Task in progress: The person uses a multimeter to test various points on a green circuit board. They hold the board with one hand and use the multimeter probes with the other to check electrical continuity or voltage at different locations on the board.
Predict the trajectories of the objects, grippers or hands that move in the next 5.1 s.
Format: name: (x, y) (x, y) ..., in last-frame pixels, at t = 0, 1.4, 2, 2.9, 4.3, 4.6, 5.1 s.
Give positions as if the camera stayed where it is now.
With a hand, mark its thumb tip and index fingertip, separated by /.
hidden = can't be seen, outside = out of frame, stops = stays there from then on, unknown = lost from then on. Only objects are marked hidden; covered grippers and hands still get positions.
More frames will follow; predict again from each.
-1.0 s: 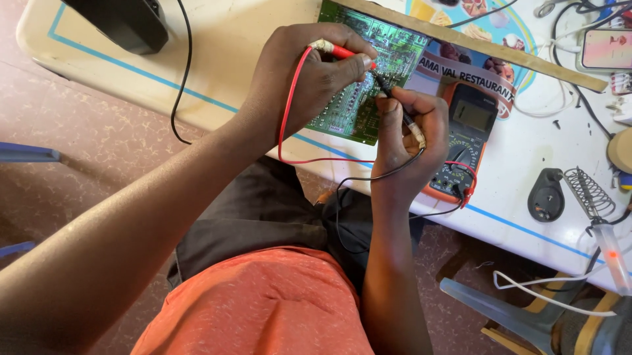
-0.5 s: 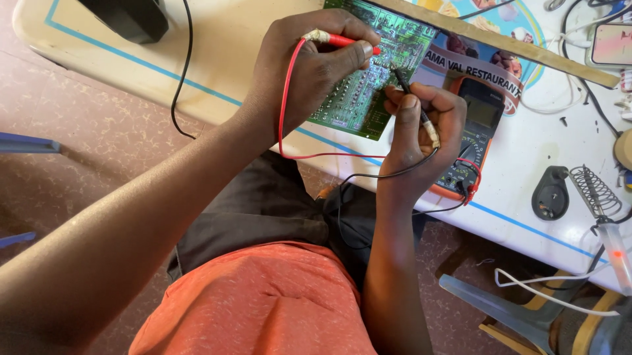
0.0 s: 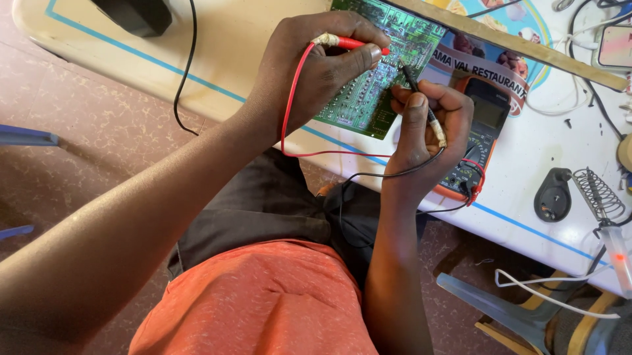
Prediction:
red multimeter probe: (353, 43) (359, 34) (362, 40) (358, 36) (367, 41) (367, 42) (357, 40)
left hand: (378, 48)/(386, 49) (389, 42)/(392, 42) (393, 52)/(397, 51) (388, 44)/(391, 45) (394, 52)/(398, 49) (394, 52)/(400, 51) (385, 48)/(389, 50)

